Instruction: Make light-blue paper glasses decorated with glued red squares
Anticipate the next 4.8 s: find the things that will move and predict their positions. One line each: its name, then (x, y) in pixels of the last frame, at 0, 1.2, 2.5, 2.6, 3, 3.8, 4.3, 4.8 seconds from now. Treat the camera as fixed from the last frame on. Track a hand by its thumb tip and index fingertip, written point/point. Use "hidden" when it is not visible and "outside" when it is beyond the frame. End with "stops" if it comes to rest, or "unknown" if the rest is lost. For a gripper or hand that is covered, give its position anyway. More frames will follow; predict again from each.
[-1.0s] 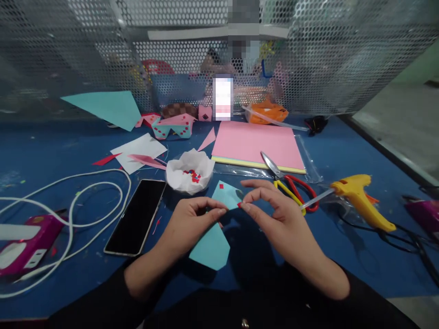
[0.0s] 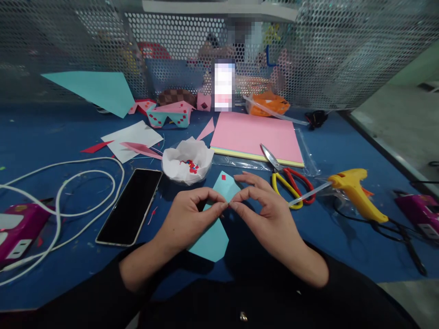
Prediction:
light-blue folded paper glasses piece: (217, 222) (208, 215) (216, 221) (217, 221) (216, 221) (212, 224) (221, 202) (221, 207)
small red paper square: (228, 205) (221, 197) (227, 203) (227, 202) (228, 202) (244, 191) (238, 201) (236, 203)
left hand: (227, 204)/(227, 209) (221, 194)/(218, 201) (224, 201)/(225, 208) (225, 201)/(225, 208) (225, 201)/(226, 208) (227, 206)/(223, 210) (225, 208)/(211, 216) (226, 198)/(227, 202)
right hand: (234, 201)/(234, 206) (263, 175)/(257, 177) (232, 204)/(228, 206) (233, 203)/(229, 206) (234, 202)/(231, 208) (249, 192)/(247, 196) (244, 200)/(242, 206) (243, 202)/(239, 208)

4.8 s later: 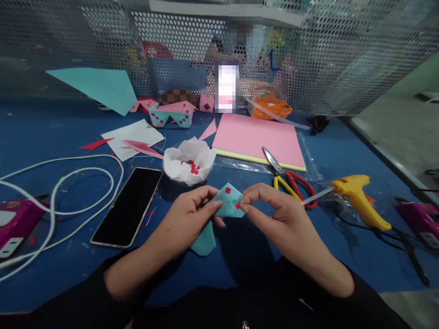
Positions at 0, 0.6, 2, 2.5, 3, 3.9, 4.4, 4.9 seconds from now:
light-blue folded paper glasses piece: (223, 209) (217, 206) (223, 215) (225, 220) (224, 222) (223, 223) (208, 221) (207, 224)
small red paper square: (238, 206) (231, 207) (229, 204) hidden hidden hidden (227, 208) (226, 210)
left hand: (228, 200)/(229, 205) (231, 206)/(232, 216) (233, 204)/(227, 213) (233, 206)/(226, 216) (233, 207)/(228, 216) (233, 206)/(229, 214) (211, 183)/(212, 183) (194, 176)/(192, 209)
right hand: (245, 205)/(241, 211) (239, 208)/(236, 213) (241, 202)/(238, 192) (237, 208)/(234, 196) stops

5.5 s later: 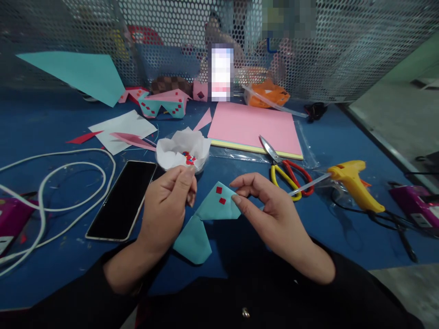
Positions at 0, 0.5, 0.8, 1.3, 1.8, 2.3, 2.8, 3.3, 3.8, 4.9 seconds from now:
light-blue folded paper glasses piece: (204, 215) (204, 215) (212, 203) (210, 192) stops
small red paper square: (222, 201) (224, 199) (226, 195) (222, 186) stops
yellow hot glue gun: (352, 179) (352, 179) (352, 179) (352, 179) (350, 173) (386, 165) (304, 175) (295, 179) stops
clear crumpled plastic scrap: (338, 192) (338, 192) (338, 192) (338, 192) (338, 192) (338, 192) (338, 192) (338, 192) (386, 142) (332, 173)
left hand: (198, 168)/(199, 193) (209, 175)/(213, 190) (231, 207)/(227, 210) (230, 197)/(222, 201) stops
right hand: (236, 197)/(231, 188) (237, 196)/(233, 188) (239, 192)/(235, 184) (343, 175)/(353, 168) (347, 185)/(354, 185) (362, 181)/(367, 167) (310, 191)/(306, 175) (327, 176)/(343, 159) (359, 151)/(380, 146) (322, 185)/(343, 165)

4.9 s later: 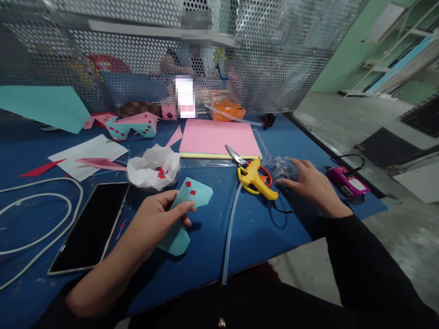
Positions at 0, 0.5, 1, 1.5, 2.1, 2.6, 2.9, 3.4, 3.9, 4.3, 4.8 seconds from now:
small red paper square: (193, 193) (193, 192) (191, 192) (186, 190) stops
yellow hot glue gun: (254, 177) (253, 177) (280, 158) (245, 201) (235, 215) stops
left hand: (198, 201)/(194, 207) (197, 202)/(194, 207) (195, 202)/(193, 208) (191, 197)/(191, 204) stops
right hand: (279, 178)/(290, 161) (259, 188)/(262, 185) (270, 168)/(270, 161) (232, 215)/(222, 204) (222, 224)/(223, 222) (220, 224)/(222, 224) (219, 222)/(224, 225) (221, 222)/(227, 226) (220, 221)/(229, 225) stops

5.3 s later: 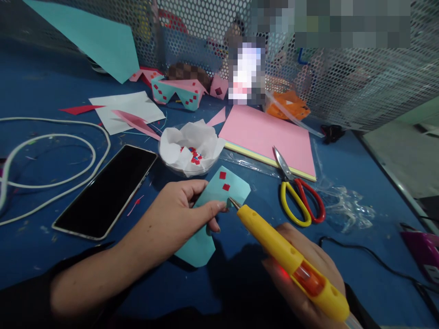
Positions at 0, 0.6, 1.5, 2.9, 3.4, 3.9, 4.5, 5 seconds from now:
yellow hot glue gun: (288, 256) (288, 256) (295, 257) hidden (359, 197) (364, 205) stops
left hand: (228, 202)/(229, 207) (228, 202)/(229, 207) (228, 201)/(226, 207) (231, 202)/(221, 200) (228, 203)/(222, 201) (225, 204)/(221, 203) (226, 203)/(222, 200) (229, 206)/(227, 205)

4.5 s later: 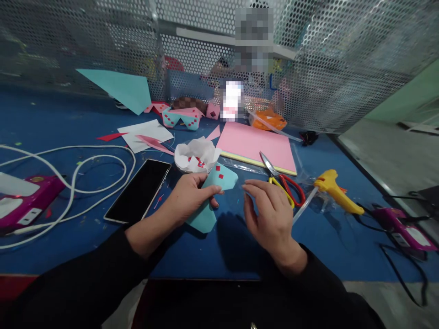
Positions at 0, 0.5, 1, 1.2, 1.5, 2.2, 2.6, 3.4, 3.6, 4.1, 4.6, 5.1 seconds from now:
light-blue folded paper glasses piece: (213, 186) (213, 187) (203, 210) (184, 215) (180, 214) (172, 190) (154, 181) (160, 183) stops
small red paper square: (221, 176) (224, 177) (216, 186) (199, 188) (195, 189) (180, 179) (159, 163) (163, 165) (164, 166) (166, 168) stops
white paper-lined bowl of red squares: (196, 156) (196, 156) (196, 156) (196, 156) (196, 156) (196, 156) (198, 162) (203, 178) (203, 180) (205, 182) stops
left hand: (224, 189)/(222, 189) (227, 191)/(226, 191) (218, 200)/(218, 202) (200, 202)/(199, 206) (195, 201)/(196, 204) (181, 186)/(182, 194) (167, 170)/(167, 176) (171, 176)/(169, 180) (172, 173)/(171, 178) (172, 174)/(170, 183) (172, 176)/(174, 182) (171, 174)/(173, 180)
right hand: (249, 196)/(242, 188) (253, 196)/(244, 192) (254, 200)/(246, 196) (251, 198)/(245, 194) (244, 197)/(238, 193) (215, 174)/(210, 162) (203, 174)/(207, 183) (208, 173)/(217, 182) (205, 178)/(211, 185) (202, 180)/(207, 187) (202, 181)/(208, 187) (202, 174)/(205, 180)

